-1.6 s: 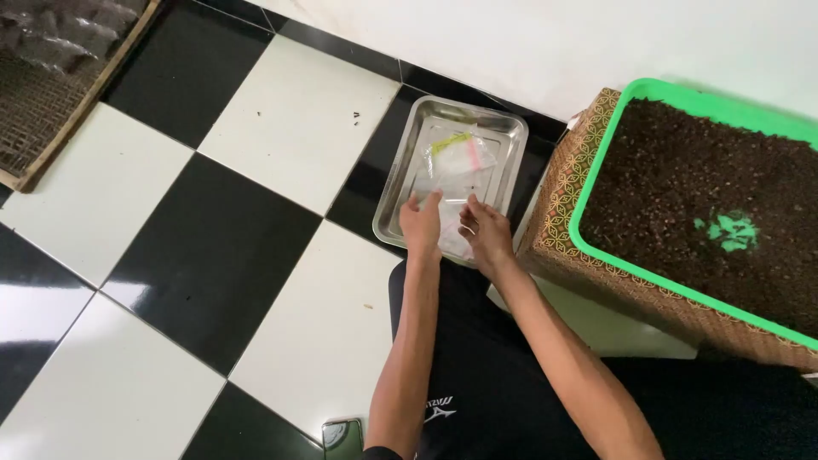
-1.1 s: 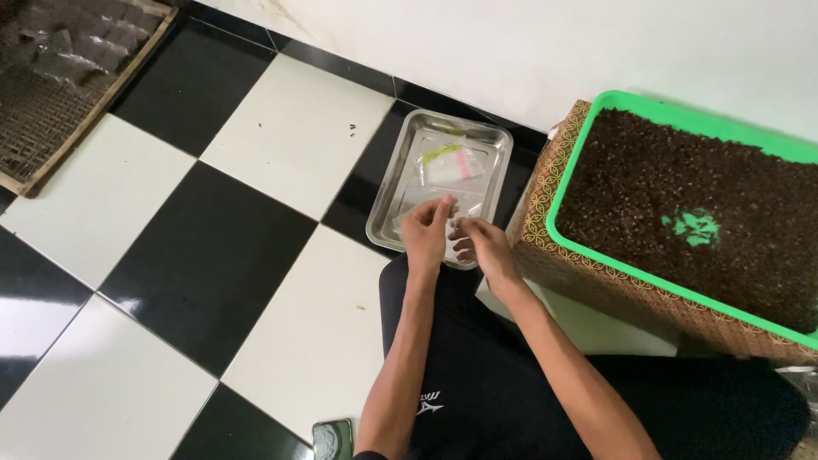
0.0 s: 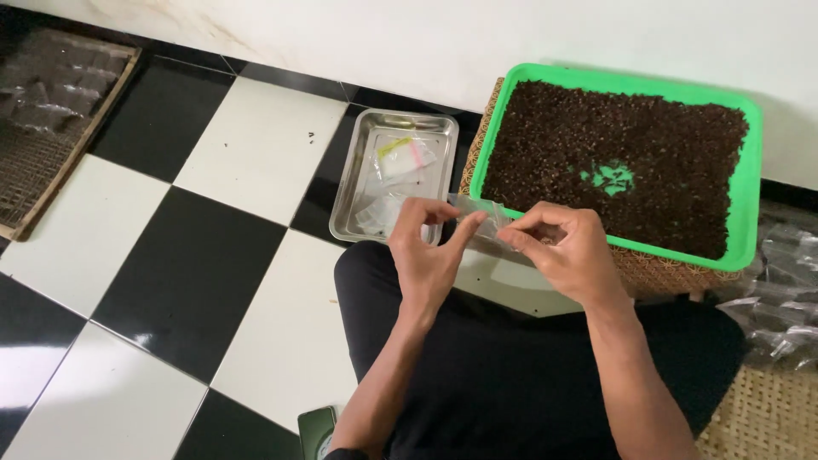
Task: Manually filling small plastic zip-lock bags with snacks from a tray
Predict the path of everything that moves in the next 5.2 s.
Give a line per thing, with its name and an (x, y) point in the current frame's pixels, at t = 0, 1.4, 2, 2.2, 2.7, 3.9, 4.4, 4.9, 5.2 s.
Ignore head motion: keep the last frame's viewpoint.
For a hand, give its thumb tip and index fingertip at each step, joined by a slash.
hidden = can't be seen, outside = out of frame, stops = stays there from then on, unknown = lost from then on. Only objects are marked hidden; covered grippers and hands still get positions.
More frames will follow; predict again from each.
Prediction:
small clear zip-lock bag: (481, 220) (566, 232) (574, 237) (577, 236) (594, 231) (558, 224) (555, 223) (575, 215) (574, 216)
left hand: (484, 213)/(456, 214) (553, 232)/(552, 261) (553, 247)/(547, 264) (574, 247)/(562, 251) (588, 241)/(587, 245) (549, 235)/(541, 253) (554, 239)/(543, 257) (567, 232)/(557, 242) (591, 239)/(615, 159)
right hand: (498, 232)/(499, 234) (555, 256)/(554, 261) (552, 255)/(556, 263) (552, 245)/(559, 257) (578, 248)/(575, 241) (581, 235)/(590, 266) (572, 241)/(566, 236) (590, 206)/(581, 197) (588, 200)/(580, 197)

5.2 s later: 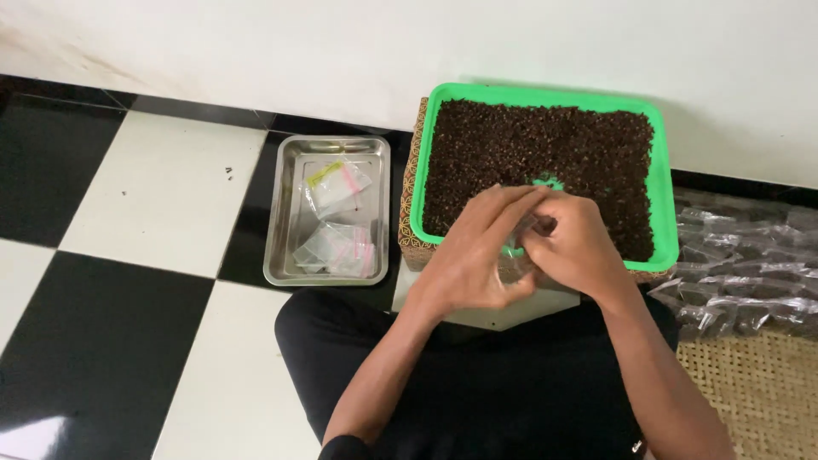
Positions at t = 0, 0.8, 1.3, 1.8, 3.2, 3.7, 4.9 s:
small clear zip-lock bag: (514, 248) (462, 203) (463, 195) (464, 186) (461, 214) (467, 192) (477, 184)
left hand: (534, 273)/(546, 192) (472, 217)/(458, 192) (472, 230)/(447, 210) (442, 196)/(447, 223) (487, 218)/(463, 188) (506, 209)/(483, 165) (510, 190)/(480, 163)
right hand: (525, 226)/(517, 224) (467, 190)/(468, 196) (490, 186)/(481, 179) (494, 173)/(482, 163) (459, 228)/(460, 172) (481, 214)/(469, 191) (545, 121)/(528, 130)

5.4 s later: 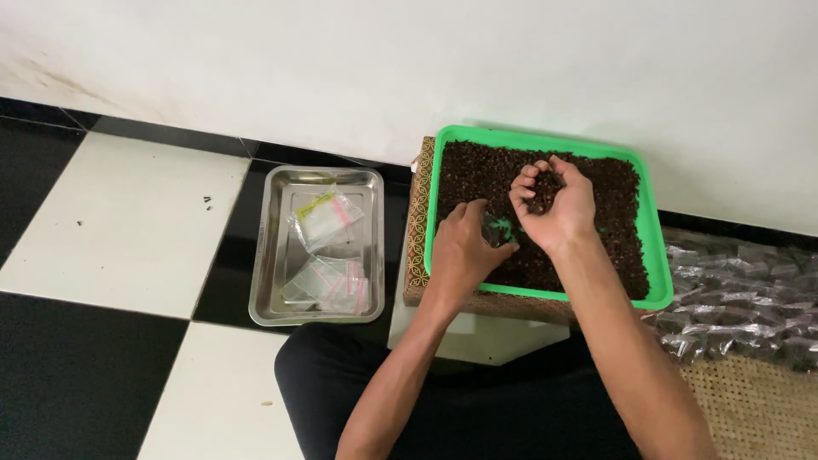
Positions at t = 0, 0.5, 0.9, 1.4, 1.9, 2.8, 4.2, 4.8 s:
small clear zip-lock bag: (497, 230) (494, 230) (488, 230) (486, 228) (484, 229) (485, 228) (480, 226) (499, 210)
left hand: (513, 250)/(484, 206) (514, 251)/(486, 214) (507, 246)/(482, 224) (503, 241)/(484, 229) (503, 240)/(487, 226) (502, 238)/(483, 212) (504, 238)/(479, 195) (520, 249)/(484, 193)
right hand: (553, 159)/(544, 170) (553, 165)/(544, 178) (536, 160)/(521, 186) (535, 163)/(518, 188) (535, 164)/(521, 192) (546, 168)/(509, 162) (488, 227)/(486, 228) (521, 201)/(523, 207)

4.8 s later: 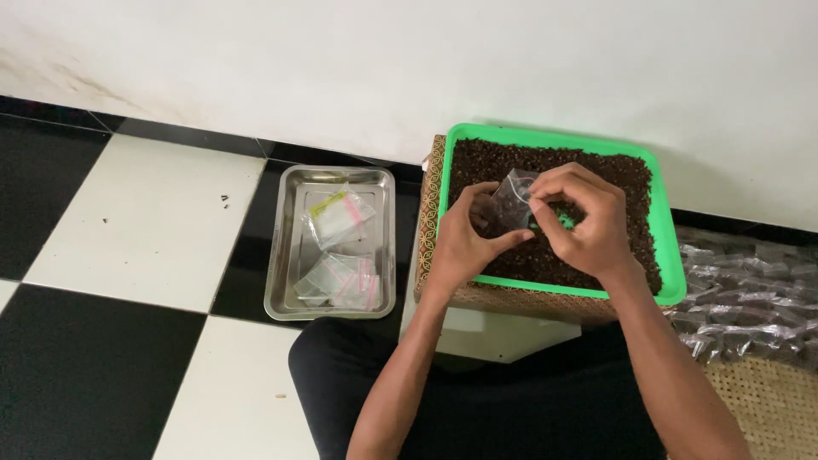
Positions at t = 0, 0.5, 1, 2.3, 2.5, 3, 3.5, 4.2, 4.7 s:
small clear zip-lock bag: (511, 204) (493, 220) (493, 223) (499, 223) (501, 222) (503, 222) (495, 223) (497, 226) (502, 224)
left hand: (532, 243)/(496, 188) (515, 230)/(497, 218) (523, 230)/(506, 225) (521, 240)/(498, 218) (518, 240)/(496, 216) (517, 239)/(495, 220) (518, 229)/(496, 227) (514, 227)/(502, 227) (516, 237)/(500, 222)
right hand: (533, 195)/(534, 201) (511, 214)/(507, 209) (498, 196)/(508, 174) (555, 156)/(540, 166) (552, 153)/(532, 167) (555, 156)/(533, 170) (529, 210)/(523, 221) (527, 252)/(522, 235) (554, 184)/(538, 185)

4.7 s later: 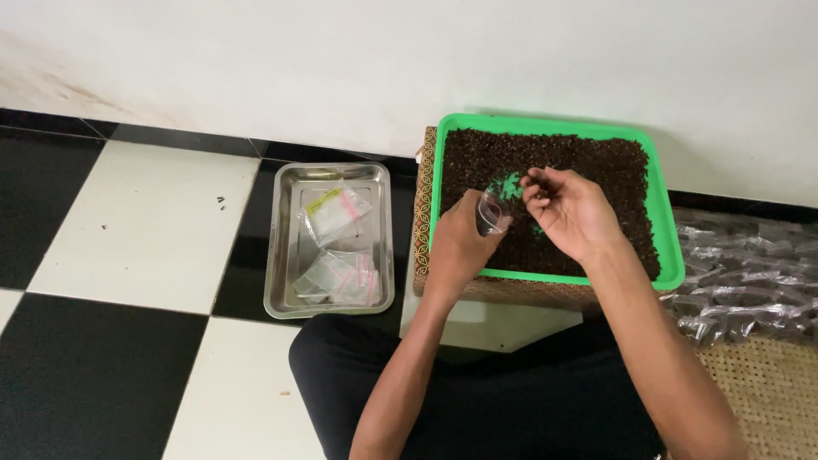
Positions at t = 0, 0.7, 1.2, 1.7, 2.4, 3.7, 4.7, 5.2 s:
left hand: (507, 226)/(492, 211) (507, 230)/(493, 212) (500, 229)/(486, 213) (504, 230)/(486, 213) (500, 223)/(487, 214) (504, 229)/(486, 215) (527, 232)/(497, 199) (512, 232)/(495, 196)
right hand: (546, 170)/(529, 172) (553, 140)/(528, 143) (551, 143)/(526, 155) (551, 146)/(526, 157) (514, 191)/(506, 201) (505, 205)/(502, 187) (528, 189)/(518, 189) (527, 204)/(522, 188)

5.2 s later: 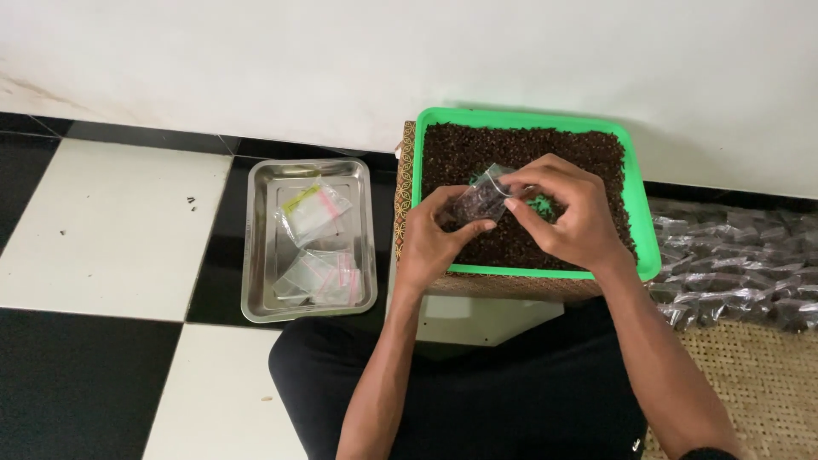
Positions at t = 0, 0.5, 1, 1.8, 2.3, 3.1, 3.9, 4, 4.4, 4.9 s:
small clear zip-lock bag: (482, 199) (482, 203) (482, 210) (478, 211) (479, 213) (477, 200) (470, 217) (473, 219) (494, 214) (491, 217)
left hand: (494, 228)/(476, 191) (495, 231)/(475, 205) (495, 240)/(489, 206) (500, 237)/(487, 221) (500, 234)/(489, 220) (500, 221)/(479, 213) (488, 215)/(479, 205) (488, 213)/(482, 205) (490, 217)/(482, 196) (479, 209)/(481, 203)
right hand: (507, 200)/(503, 183) (502, 207)/(495, 203) (501, 210)/(499, 213) (496, 214)/(497, 224) (491, 217)/(491, 231) (508, 197)/(507, 168) (492, 208)/(486, 210) (492, 209)/(486, 212) (513, 186)/(507, 197) (489, 210)/(491, 202)

